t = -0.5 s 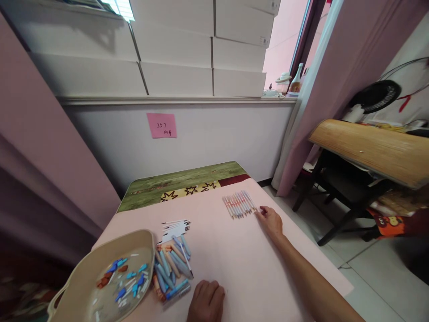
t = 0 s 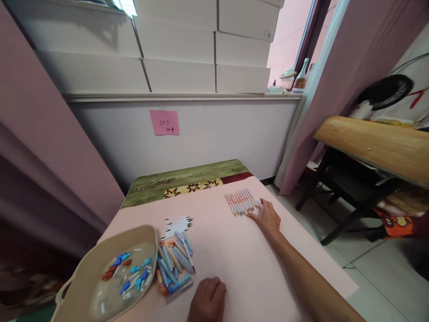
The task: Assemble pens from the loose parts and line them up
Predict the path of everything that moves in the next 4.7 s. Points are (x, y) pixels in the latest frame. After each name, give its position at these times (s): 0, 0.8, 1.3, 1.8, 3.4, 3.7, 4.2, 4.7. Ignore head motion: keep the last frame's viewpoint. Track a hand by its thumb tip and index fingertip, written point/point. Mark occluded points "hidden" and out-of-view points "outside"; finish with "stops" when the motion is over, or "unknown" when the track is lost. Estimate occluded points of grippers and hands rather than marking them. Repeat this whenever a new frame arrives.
beige plastic basket: (109, 275) (109, 275) (109, 275) (109, 275) (109, 275) (109, 275) (109, 275) (112, 286)
right hand: (250, 213)/(261, 200) (250, 209)/(259, 200) (263, 212)/(263, 201) (261, 209)/(262, 202) (254, 212)/(255, 219) (256, 213)/(257, 218) (238, 237)/(244, 245) (225, 250)/(228, 252)

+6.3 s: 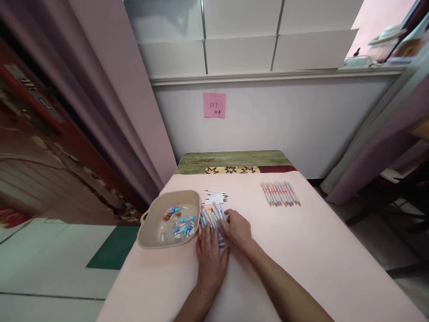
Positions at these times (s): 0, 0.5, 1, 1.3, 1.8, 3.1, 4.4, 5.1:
white pen refill: hidden hidden (222, 214) (226, 217) (229, 232) (229, 232) (229, 232) (232, 229)
left hand: (223, 246)/(219, 228) (224, 254)/(228, 240) (225, 250)/(216, 230) (226, 249)/(220, 228) (227, 247)/(220, 229) (228, 248)/(222, 230) (227, 251)/(225, 246) (216, 260)/(217, 249)
right hand: (222, 221)/(226, 216) (225, 218)/(226, 216) (225, 225)/(229, 214) (233, 230)/(229, 222) (225, 209)/(228, 210) (213, 206)/(212, 207) (210, 203)/(211, 202) (239, 231)/(238, 234)

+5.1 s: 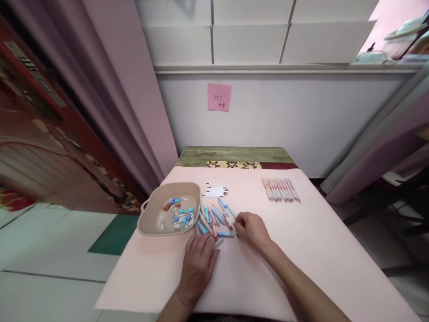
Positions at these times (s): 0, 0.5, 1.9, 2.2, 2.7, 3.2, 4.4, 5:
white pen refill: (231, 221) (232, 214) (234, 208) (235, 211) (239, 214) (243, 213) (235, 215) (222, 201)
peach lower pen barrel: hidden hidden hidden hidden hidden (227, 225) (233, 236) (232, 210)
left hand: (215, 249)/(216, 239) (204, 258)/(197, 240) (213, 236)/(217, 237) (216, 221)/(213, 224) (218, 219)/(214, 225) (225, 230)/(227, 230) (233, 234)/(232, 238) (224, 202)/(223, 202)
right hand: (239, 223)/(237, 227) (237, 231)/(237, 226) (233, 222)/(234, 222) (233, 221)/(235, 228) (239, 212)/(239, 212) (246, 212)/(246, 212) (244, 218)/(240, 218) (236, 215)/(236, 214)

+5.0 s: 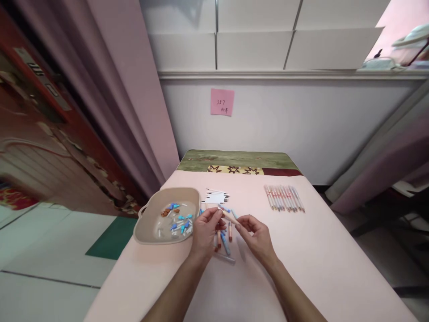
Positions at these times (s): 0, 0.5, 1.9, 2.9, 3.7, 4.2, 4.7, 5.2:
beige plastic basket: (168, 216) (168, 216) (168, 216) (168, 216) (168, 216) (170, 220) (178, 220) (166, 226)
peach lower pen barrel: (232, 219) (240, 220) (250, 221) (245, 231) stops
peach upper pen barrel: hidden hidden hidden (220, 225) (221, 244) (230, 222) (224, 210) (228, 209)
left hand: (224, 211)/(223, 211) (235, 210)/(232, 213) (231, 230)/(230, 232) (225, 229)/(225, 232) (201, 254)/(203, 243) (186, 243)/(193, 242) (196, 242)/(196, 233) (162, 257)/(177, 256)
right hand: (237, 226)/(236, 224) (244, 222)/(243, 222) (253, 224)/(252, 223) (237, 234)/(236, 236) (223, 239)/(221, 249) (226, 224)/(225, 223) (224, 212)/(224, 211) (226, 213)/(228, 215)

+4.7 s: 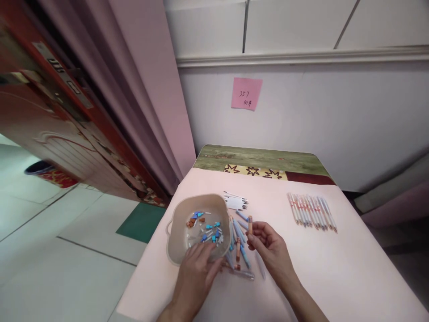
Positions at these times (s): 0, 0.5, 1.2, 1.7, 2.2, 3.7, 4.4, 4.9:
beige plastic basket: (198, 229) (186, 232) (197, 240) stops
peach upper pen barrel: (250, 229) (254, 229) (202, 234) (168, 227) (176, 225) (167, 230) (176, 235) (190, 243)
left hand: (218, 258)/(218, 247) (184, 267)/(199, 266) (200, 238)/(202, 229) (165, 224)/(166, 221) (178, 225)/(181, 218) (170, 235)/(169, 232) (172, 234)/(174, 232) (188, 237)/(193, 228)
right hand: (251, 235)/(249, 228) (253, 235)/(253, 233) (206, 241)/(206, 240) (198, 226)/(195, 227) (193, 233)/(194, 235) (201, 225)/(198, 224) (203, 234)/(202, 234) (211, 231)/(209, 230)

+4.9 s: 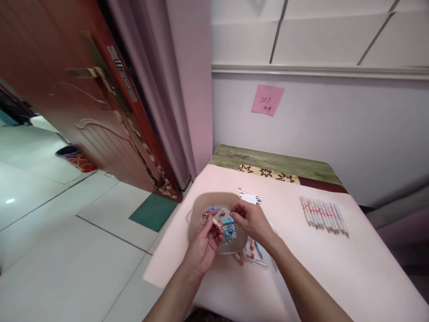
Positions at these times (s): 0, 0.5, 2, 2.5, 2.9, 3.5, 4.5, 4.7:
peach upper pen barrel: (214, 222) (224, 226) (190, 212) (199, 213) (212, 215) (244, 232) (258, 246) (259, 247)
small white click plunger: (231, 213) (244, 225) hidden hidden hidden hidden hidden hidden
small pen clicker part: hidden hidden hidden (218, 213) (229, 210) (252, 238) hidden hidden
left hand: (214, 216)/(217, 210) (228, 223)/(226, 215) (189, 211)/(190, 210) (197, 211)/(198, 209) (209, 213)/(210, 212) (246, 230)/(242, 228) (255, 243)/(257, 242) (254, 242)/(256, 242)
right hand: (233, 214)/(230, 215) (246, 224)/(244, 222) (210, 227)/(207, 222) (221, 223)/(218, 219) (237, 214)/(230, 213) (256, 241)/(257, 239) (301, 252)/(299, 256) (290, 244)/(292, 246)

